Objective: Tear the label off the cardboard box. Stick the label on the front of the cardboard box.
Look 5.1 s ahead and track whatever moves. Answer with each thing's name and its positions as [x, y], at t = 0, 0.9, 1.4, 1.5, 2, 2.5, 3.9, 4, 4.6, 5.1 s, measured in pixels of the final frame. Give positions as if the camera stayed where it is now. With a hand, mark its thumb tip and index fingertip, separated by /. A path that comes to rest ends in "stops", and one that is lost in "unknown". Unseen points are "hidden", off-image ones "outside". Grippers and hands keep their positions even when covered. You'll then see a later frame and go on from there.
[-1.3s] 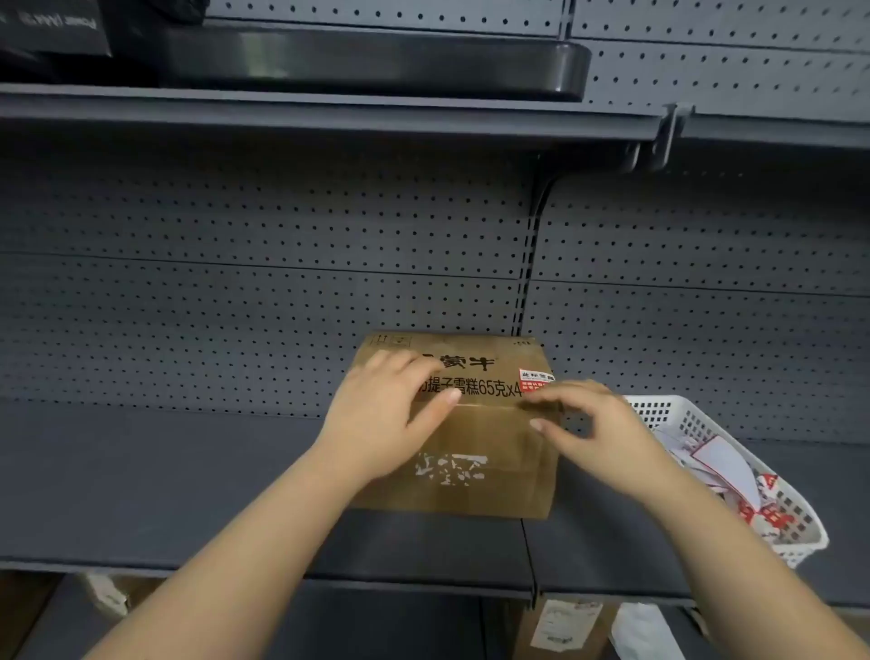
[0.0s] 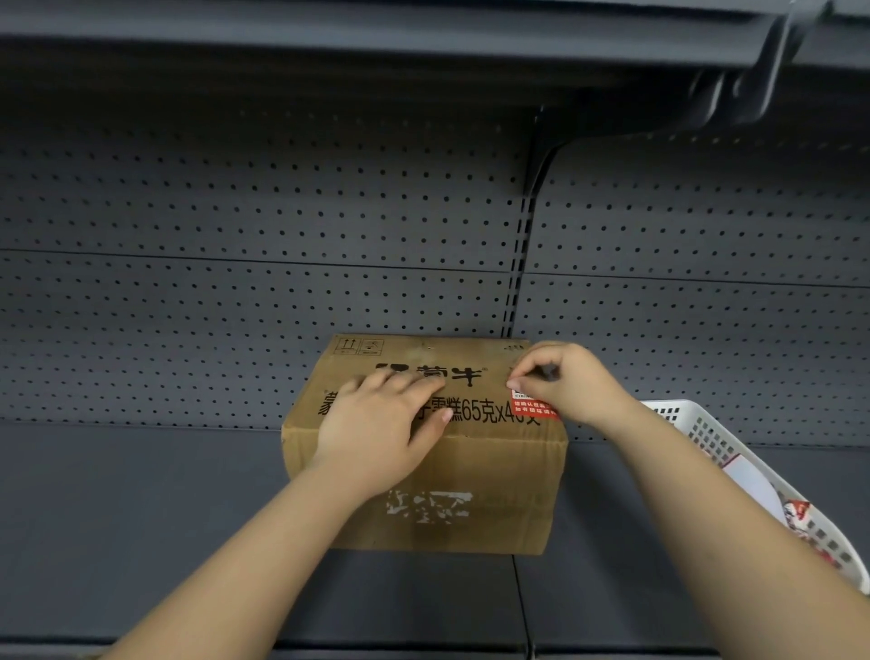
red and white sticker label: [534, 401] [583, 406] [614, 481] [634, 489] [634, 518] [451, 645] [427, 519] [427, 518] [427, 511] [429, 510]
left hand: [446, 406]/[441, 375] [446, 407]/[442, 380] [449, 408]/[442, 382] [449, 407]/[441, 380] [393, 451]/[398, 420] [461, 590]/[438, 590] [403, 489]/[389, 512] [404, 487]/[390, 510] [390, 484]/[357, 526] [404, 617]/[418, 536]
right hand: [504, 382]/[508, 385] [589, 386]/[593, 388] [632, 451]/[617, 445] [648, 458]/[643, 456] [642, 459]/[635, 466] [437, 563]/[427, 568] [450, 496]/[473, 514] [452, 493]/[474, 512] [462, 494]/[492, 519] [465, 580]/[450, 525]

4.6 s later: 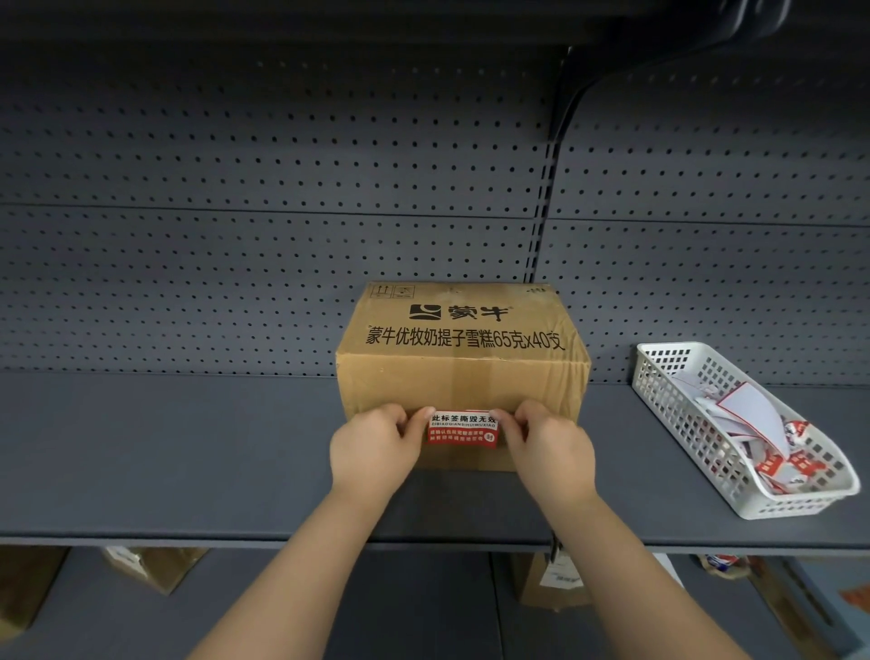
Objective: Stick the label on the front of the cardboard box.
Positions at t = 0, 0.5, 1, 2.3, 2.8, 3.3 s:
left hand: [431, 406]/[403, 442] [448, 512]/[457, 448] [457, 506]/[450, 419] [406, 503]/[401, 432] [467, 524]/[460, 446] [420, 518]/[413, 461]
right hand: [494, 414]/[521, 435] [498, 485]/[484, 440] [492, 480]/[475, 420] [539, 492]/[521, 432] [491, 497]/[472, 444] [546, 503]/[516, 441]

